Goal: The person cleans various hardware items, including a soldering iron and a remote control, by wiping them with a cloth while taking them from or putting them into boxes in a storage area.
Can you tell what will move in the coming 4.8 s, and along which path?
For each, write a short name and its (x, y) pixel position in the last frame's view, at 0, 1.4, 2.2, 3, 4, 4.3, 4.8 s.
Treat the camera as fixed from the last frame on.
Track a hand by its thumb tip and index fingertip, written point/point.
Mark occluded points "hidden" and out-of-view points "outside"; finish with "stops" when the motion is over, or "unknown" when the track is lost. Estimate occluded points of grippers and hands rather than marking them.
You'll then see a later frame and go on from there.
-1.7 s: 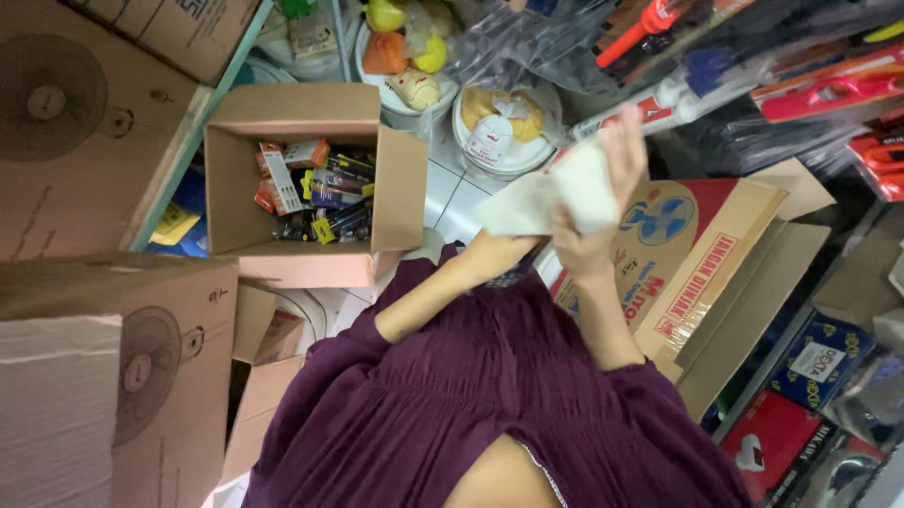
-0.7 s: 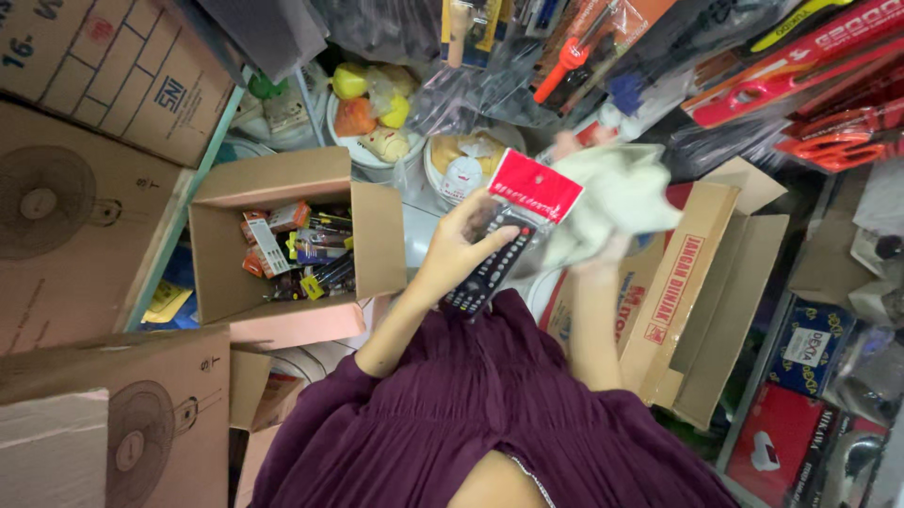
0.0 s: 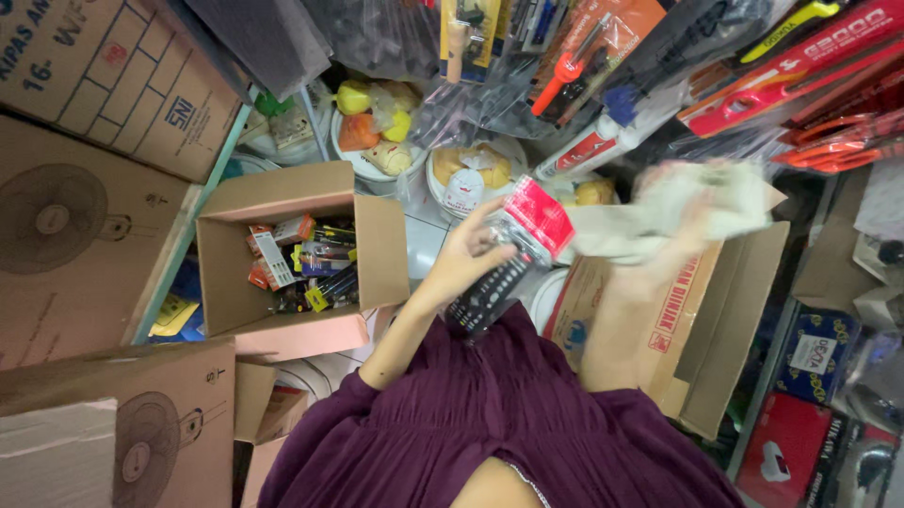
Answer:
pale green cloth: (678, 214) (508, 272) (501, 268) (624, 235) (563, 231) (619, 171) (571, 216)
black remote control in red-topped bag: (506, 262) (407, 222) (452, 199) (485, 221) (487, 283) (496, 270) (491, 244)
left hand: (515, 248)/(506, 191) (393, 237)/(418, 171) (447, 214)/(474, 192) (495, 229)/(494, 193) (506, 283)/(519, 225) (506, 277)/(512, 221) (497, 231)/(496, 200)
right hand: (694, 212)/(713, 174) (493, 260)/(502, 229) (493, 266)/(498, 228) (623, 227)/(622, 175) (539, 222)/(548, 201) (624, 166)/(641, 154) (597, 186)/(548, 165)

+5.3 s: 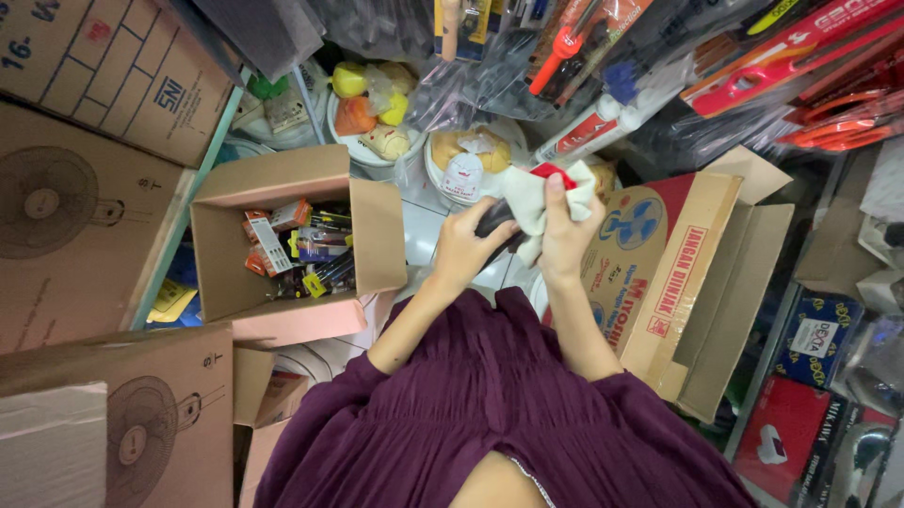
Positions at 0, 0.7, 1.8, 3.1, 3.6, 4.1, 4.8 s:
pale green cloth: (534, 202) (561, 215) (725, 177) (488, 247) (509, 281) (537, 245) outside
black remote control in red-topped bag: (500, 226) (500, 265) (532, 232) (465, 118) (509, 148) (559, 38) outside
left hand: (517, 224)/(502, 207) (518, 236)/(528, 216) (494, 248)/(532, 231) (441, 172)/(469, 146) (474, 182)/(504, 154) (503, 91)/(559, 48) outside
right hand: (555, 183)/(548, 184) (553, 204)/(558, 152) (755, 146)/(811, 140) (493, 259)/(517, 207) (506, 276)/(532, 224) (545, 229)/(545, 196) outside

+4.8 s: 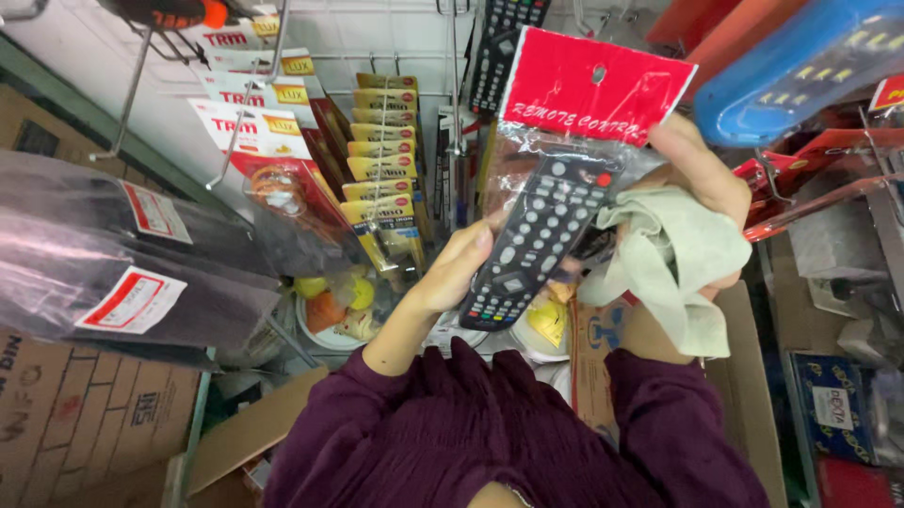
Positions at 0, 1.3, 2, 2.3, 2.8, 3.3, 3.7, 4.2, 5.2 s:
pale green cloth: (674, 261) (657, 208) (596, 125) (559, 96) (543, 102) (539, 109) (573, 211) (602, 396) outside
black remote control in red-topped bag: (551, 205) (601, 108) (563, 45) outside outside outside (535, 47) (535, 47) hidden
left hand: (484, 227)/(553, 204) (584, 148)/(565, 63) (568, 74)/outside (547, 29)/outside (569, 9)/outside (566, 12)/outside (534, 210)/(538, 170) (471, 359)/(479, 340) outside
right hand: (674, 235)/(664, 140) (634, 137)/(679, 59) (575, 85)/outside (541, 88)/outside (535, 88)/outside (527, 93)/(583, 6) (544, 203)/(615, 141) (608, 387)/(642, 374) outside

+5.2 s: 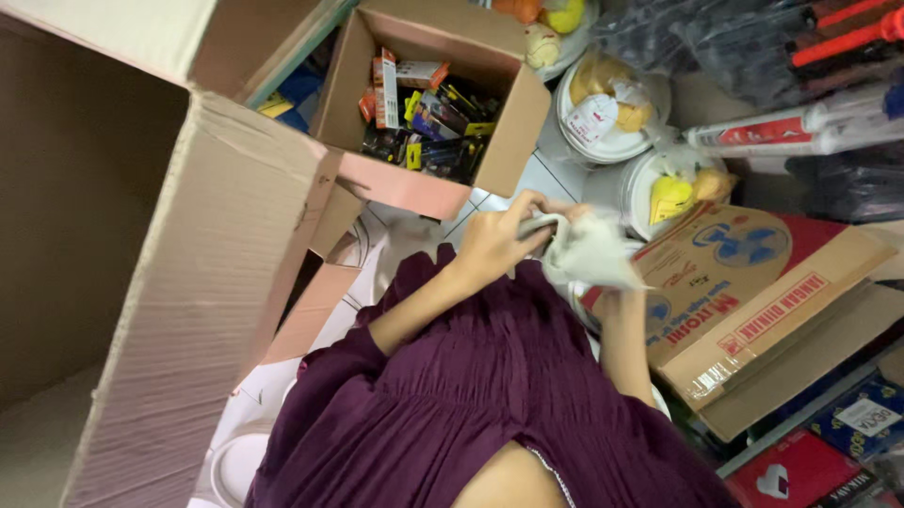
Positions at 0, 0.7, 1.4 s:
pale green cloth: (586, 250) (550, 217) (539, 207)
left hand: (550, 228)/(543, 199) (402, 60)/(376, 47) (409, 66)/(397, 72)
right hand: (574, 240)/(573, 220) (546, 207)/(542, 200) (542, 206)/(537, 194)

